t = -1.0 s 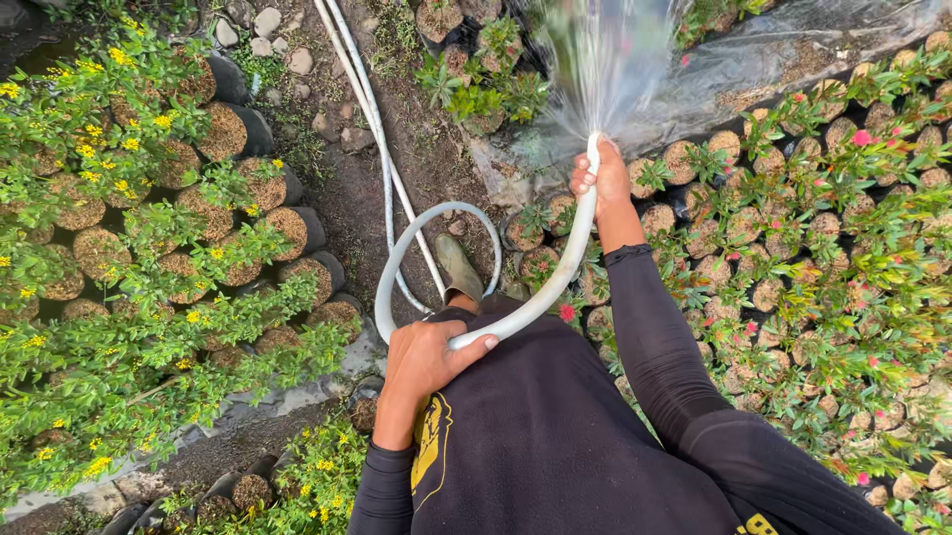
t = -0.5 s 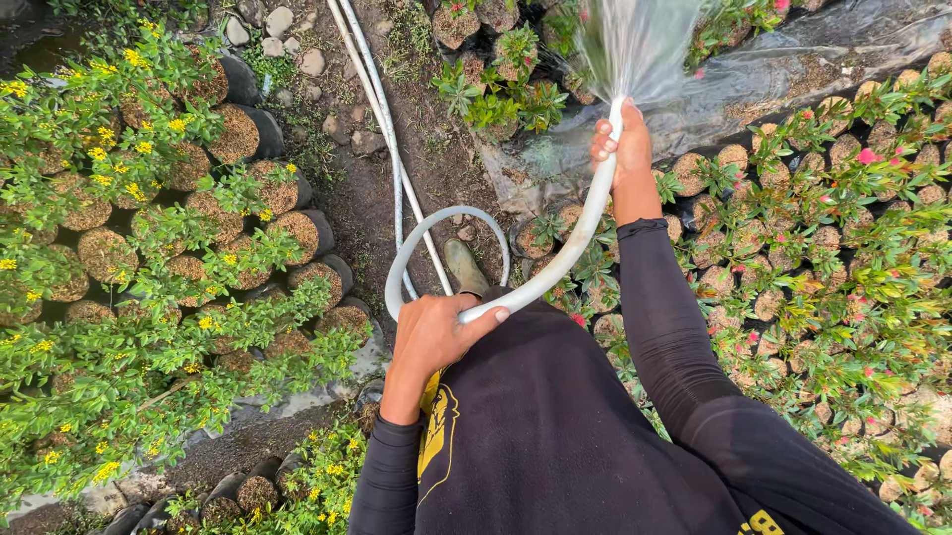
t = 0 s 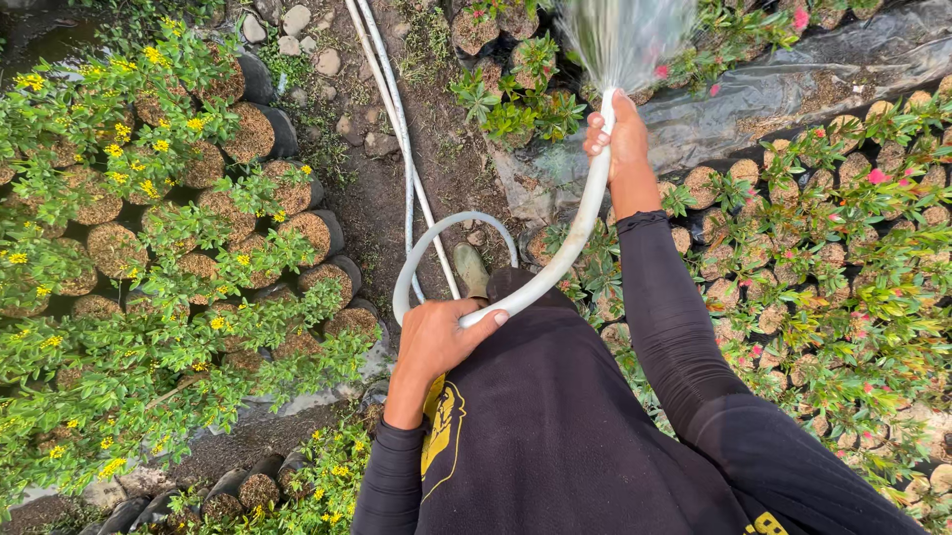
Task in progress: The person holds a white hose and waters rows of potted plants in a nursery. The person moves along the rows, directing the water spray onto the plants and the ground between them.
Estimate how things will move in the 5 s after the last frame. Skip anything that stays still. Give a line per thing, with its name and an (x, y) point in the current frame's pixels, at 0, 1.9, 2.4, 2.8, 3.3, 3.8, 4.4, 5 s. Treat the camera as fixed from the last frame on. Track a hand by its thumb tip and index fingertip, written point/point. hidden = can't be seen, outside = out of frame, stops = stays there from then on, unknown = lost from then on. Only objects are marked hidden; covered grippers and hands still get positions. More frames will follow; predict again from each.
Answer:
white garden hose: (533, 291) (537, 247) (566, 263) (582, 289) (587, 326) (602, 338) (615, 337) (626, 352)
left hand: (502, 316)/(484, 313) (531, 268)/(519, 293) (559, 286)/(545, 307) (575, 316)/(556, 333) (588, 361)/(567, 376) (605, 386)/(580, 390) (624, 395)/(596, 402) (638, 408)/(607, 409)

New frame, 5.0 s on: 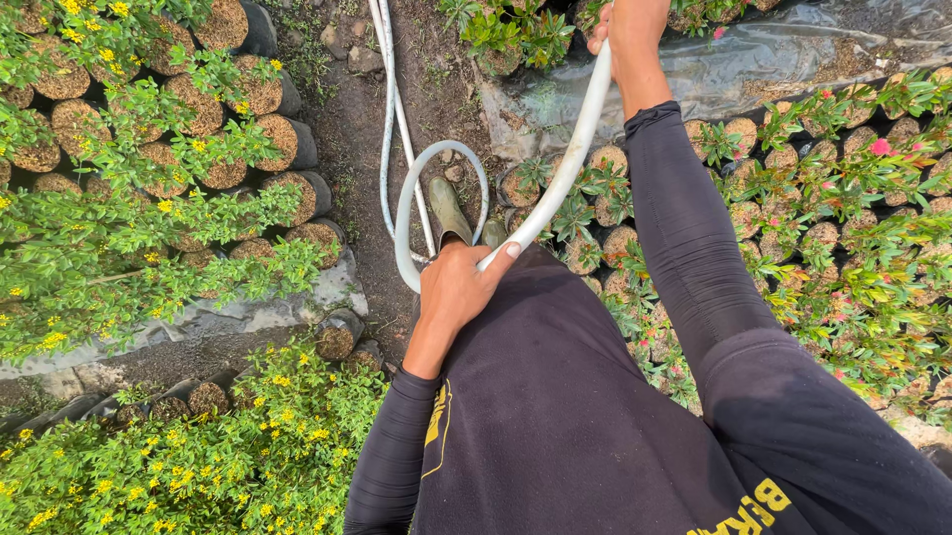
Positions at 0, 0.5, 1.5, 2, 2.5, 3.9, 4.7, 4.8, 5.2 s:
white garden hose: (535, 223) (536, 242) (577, 296) (587, 319) (578, 381) outside outside outside outside
left hand: (515, 249)/(494, 264) (518, 264)/(498, 280) (553, 319)/(523, 323) (565, 340)/(531, 337) (558, 404)/(524, 395) outside outside outside outside
right hand: outside/(620, 1) (629, 10)/(630, 15) (683, 95)/(683, 95) (710, 130)/(707, 128) (714, 207)/(711, 204) (651, 520)/(647, 507) outside/(628, 527) (625, 533)/(621, 522) (619, 518)/(614, 508)

